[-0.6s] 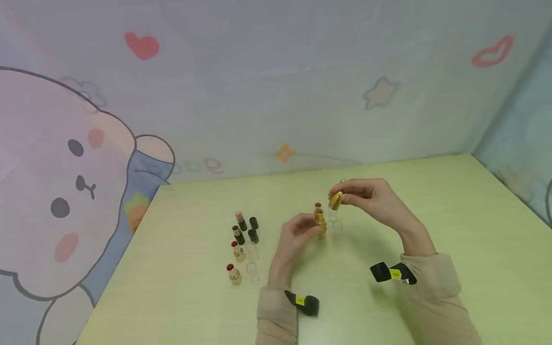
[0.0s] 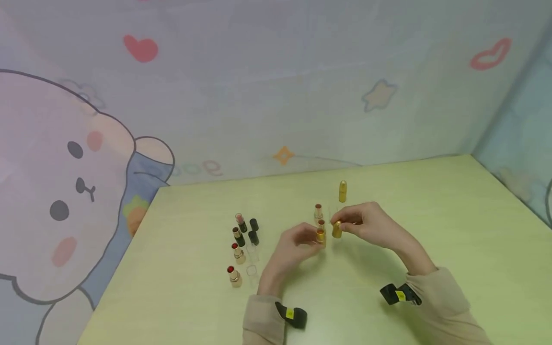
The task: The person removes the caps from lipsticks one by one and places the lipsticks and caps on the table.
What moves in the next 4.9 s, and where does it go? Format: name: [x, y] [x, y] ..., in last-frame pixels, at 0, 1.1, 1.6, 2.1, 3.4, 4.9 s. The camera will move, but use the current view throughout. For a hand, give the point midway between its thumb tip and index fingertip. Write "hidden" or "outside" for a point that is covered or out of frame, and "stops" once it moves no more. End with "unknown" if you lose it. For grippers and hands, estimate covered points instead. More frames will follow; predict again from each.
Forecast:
shiny gold lipstick tube: [321, 235] [323, 245] stops
gold bullet-shaped lipstick cap: [337, 229] [340, 249] stops
left hand: [326, 235] [328, 243] [328, 243] [327, 243] [328, 240] [310, 198]
right hand: [339, 221] [341, 241] [339, 244] [340, 244] [343, 238] [360, 190]

